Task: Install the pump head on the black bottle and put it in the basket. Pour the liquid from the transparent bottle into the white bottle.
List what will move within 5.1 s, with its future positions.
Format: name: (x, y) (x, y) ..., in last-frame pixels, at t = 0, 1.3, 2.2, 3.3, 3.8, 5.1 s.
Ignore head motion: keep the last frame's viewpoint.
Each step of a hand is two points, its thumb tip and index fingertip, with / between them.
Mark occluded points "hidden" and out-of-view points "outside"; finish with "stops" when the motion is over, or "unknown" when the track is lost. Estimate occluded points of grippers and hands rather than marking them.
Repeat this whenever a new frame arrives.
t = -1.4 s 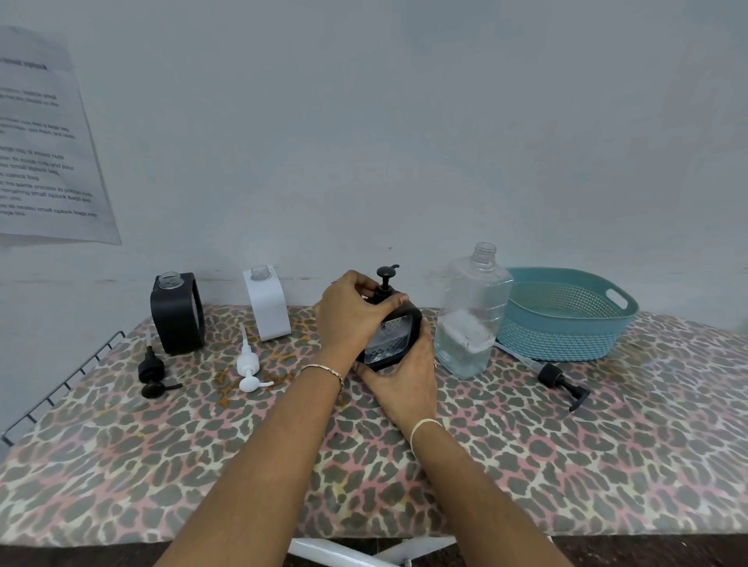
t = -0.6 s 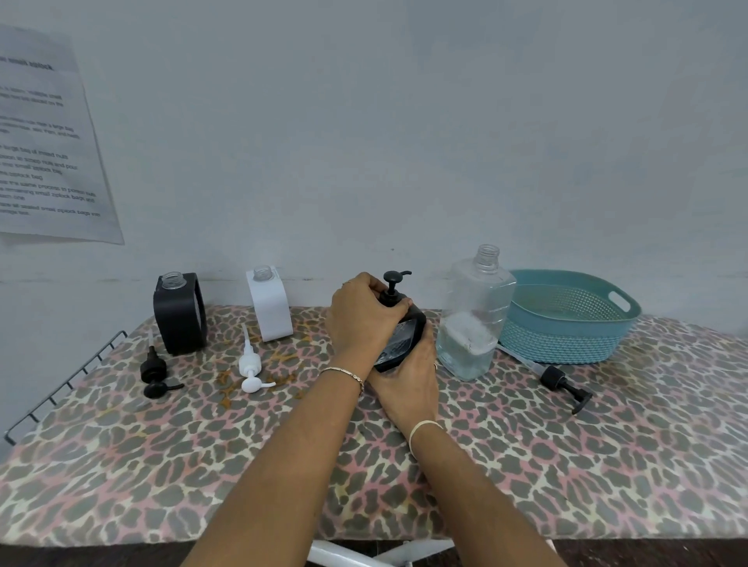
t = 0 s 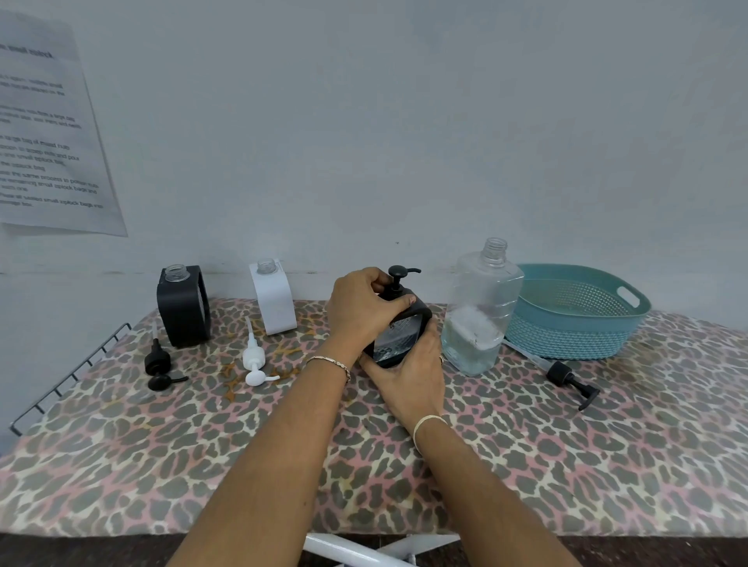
black dispenser bottle: (400, 333) (432, 370) (628, 277) (610, 302) (613, 309) (598, 303)
black pump head: (396, 281) (441, 296) (636, 203) (617, 264) (628, 266) (613, 266)
left hand: (415, 295)/(395, 284) (458, 320)/(445, 306) (647, 225)/(625, 207) (610, 281)/(609, 265) (608, 284)/(610, 263) (307, 292)/(236, 276)
right hand: (356, 354)/(433, 315) (442, 363)/(453, 336) (615, 262)/(647, 245) (610, 285)/(625, 285) (612, 297)/(628, 278) (359, 331)/(368, 307)

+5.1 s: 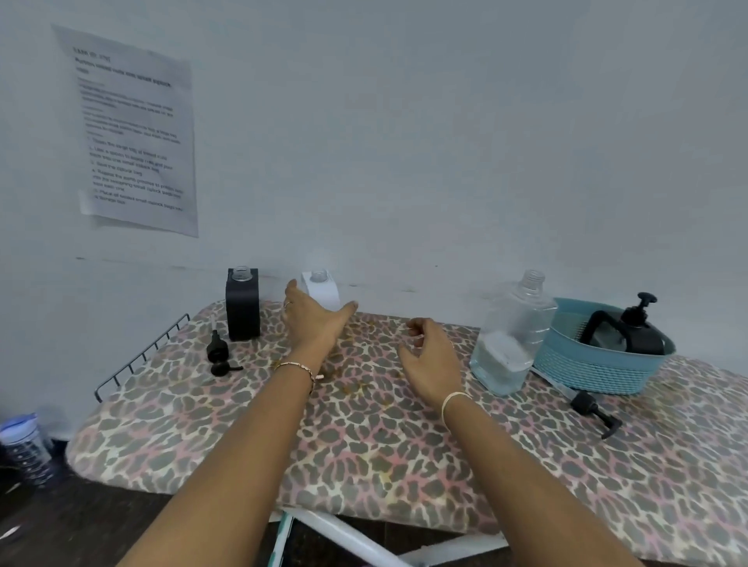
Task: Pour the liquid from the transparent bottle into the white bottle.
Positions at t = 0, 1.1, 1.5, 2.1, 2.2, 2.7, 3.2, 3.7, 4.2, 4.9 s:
white dispenser bottle: (321, 295) (411, 330) (432, 343) (409, 332) (402, 329) (388, 333) stops
large transparent bottle: (513, 336) (513, 336) (513, 336) (510, 330) (497, 327) (466, 322) (465, 317) (468, 315) (466, 311) (468, 305)
left hand: (356, 302)/(294, 282) (418, 329)/(396, 297) (442, 342)/(418, 306) (419, 334)/(397, 308) (413, 331)/(390, 302) (398, 334)/(377, 300) stops
right hand: (400, 343)/(410, 322) (437, 339)/(447, 320) (480, 347)/(507, 308) (483, 322)/(528, 309) (474, 323)/(511, 303) (464, 332)/(455, 290) (466, 326)/(449, 286) (467, 322)/(443, 283) (466, 317)/(441, 280) (465, 315)/(438, 276)

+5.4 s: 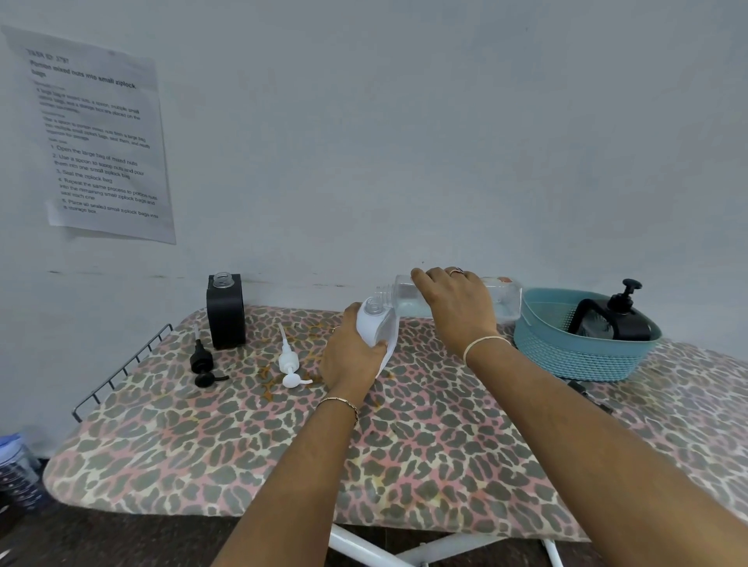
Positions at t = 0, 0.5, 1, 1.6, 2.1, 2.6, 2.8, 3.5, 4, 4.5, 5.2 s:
left hand: (384, 335)/(361, 302) (385, 336)/(362, 303) (384, 336)/(362, 302) (384, 336)/(362, 303) (383, 336)/(360, 301) (384, 337)/(362, 302) (386, 339)/(363, 303) (387, 336)/(362, 301) (388, 320)/(364, 301) (385, 319)/(365, 302) (382, 319)/(365, 302)

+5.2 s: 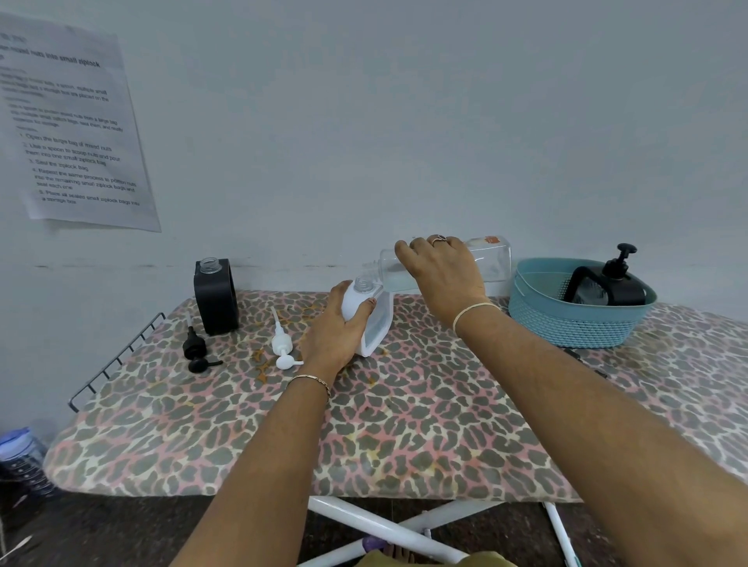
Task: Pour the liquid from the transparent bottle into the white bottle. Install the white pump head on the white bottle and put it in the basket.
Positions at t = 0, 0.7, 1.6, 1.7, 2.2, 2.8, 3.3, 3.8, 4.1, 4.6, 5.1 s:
white pump head: (282, 346) (282, 346) (282, 346) (282, 346) (282, 346) (284, 352) (286, 356) (305, 262) (317, 202) (349, 222) (345, 212)
large transparent bottle: (441, 268) (443, 271) (439, 289) (445, 289) stops
left hand: (371, 296)/(355, 280) (371, 296)/(356, 280) (373, 298)/(359, 282) (372, 298)/(359, 283) (372, 298)/(357, 280) (325, 286)/(313, 274) (276, 347)/(300, 335) (314, 276)/(309, 258) (321, 196)/(328, 193) (352, 216)/(354, 213) (346, 203)/(351, 204)
right hand: (441, 279)/(410, 247) (445, 281)/(413, 245) (415, 284)/(454, 266) (419, 283)/(459, 269) (418, 289)/(474, 271) (349, 341)/(410, 301) (329, 363)/(382, 311) (345, 354)/(378, 317) (351, 357)/(373, 324) stops

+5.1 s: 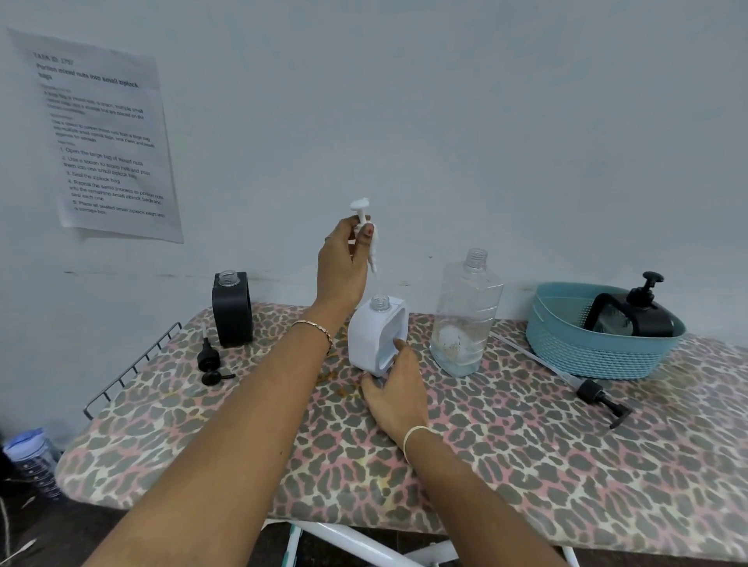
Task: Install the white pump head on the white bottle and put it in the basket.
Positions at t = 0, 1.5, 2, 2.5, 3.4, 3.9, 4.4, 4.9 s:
white dispenser bottle: (378, 337) (378, 337) (380, 337) (381, 336) (380, 336) (379, 341) (393, 345) (391, 346)
white pump head: (365, 231) (381, 289) (379, 288) (380, 286) (379, 287) (380, 290) (389, 295) (388, 297)
left hand: (366, 223)/(370, 224) (384, 292)/(385, 287) (398, 295)/(369, 273) (395, 293)/(351, 267) (393, 297)/(375, 291) (396, 298)/(373, 302) (409, 305)/(388, 298) (405, 308)/(392, 296)
right hand: (368, 374)/(389, 341) (369, 371)/(394, 340) (369, 371)/(393, 340) (368, 371)/(392, 341) (368, 373)/(390, 343) (353, 373)/(385, 347) (366, 365)/(398, 345) (367, 367)/(396, 346)

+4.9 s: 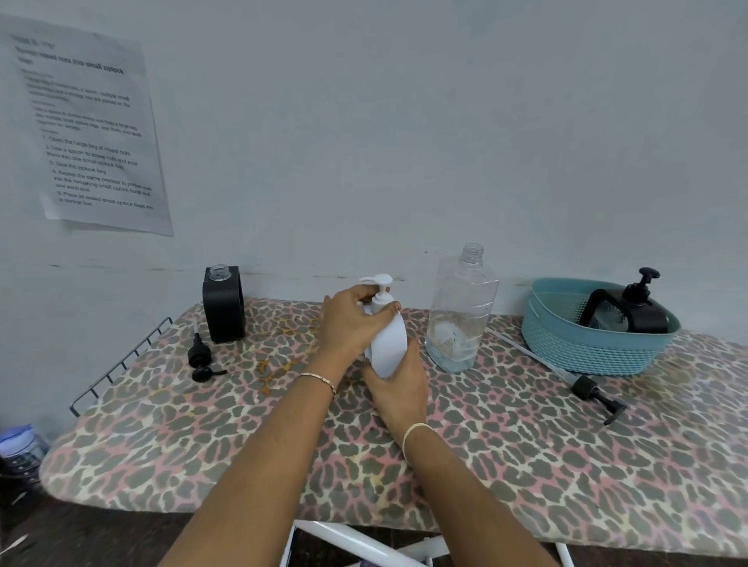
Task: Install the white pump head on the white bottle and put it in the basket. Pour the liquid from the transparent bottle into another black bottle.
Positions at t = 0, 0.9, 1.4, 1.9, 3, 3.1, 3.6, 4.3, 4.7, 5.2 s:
white dispenser bottle: (386, 341) (385, 341) (390, 344) (526, 356) (605, 313) (609, 317) (604, 316) (594, 315) stops
white pump head: (382, 292) (381, 291) (388, 296) (527, 286) (603, 271) (604, 279) (605, 281) stops
left hand: (400, 303)/(387, 291) (399, 296)/(382, 295) (403, 306)/(388, 293) (554, 306)/(523, 283) (624, 280)/(603, 273) (625, 289)/(609, 280) (610, 293)/(601, 282) (506, 359)/(509, 359) (343, 357)/(338, 347) (239, 309)/(202, 291)
right hand: (361, 363)/(391, 342) (358, 363)/(390, 335) (364, 370)/(393, 333) (495, 377)/(524, 352) (610, 323)/(635, 310) (611, 325)/(631, 313) (615, 327)/(623, 319) (518, 383)/(531, 364) (393, 382)/(398, 368) (341, 366)/(352, 344)

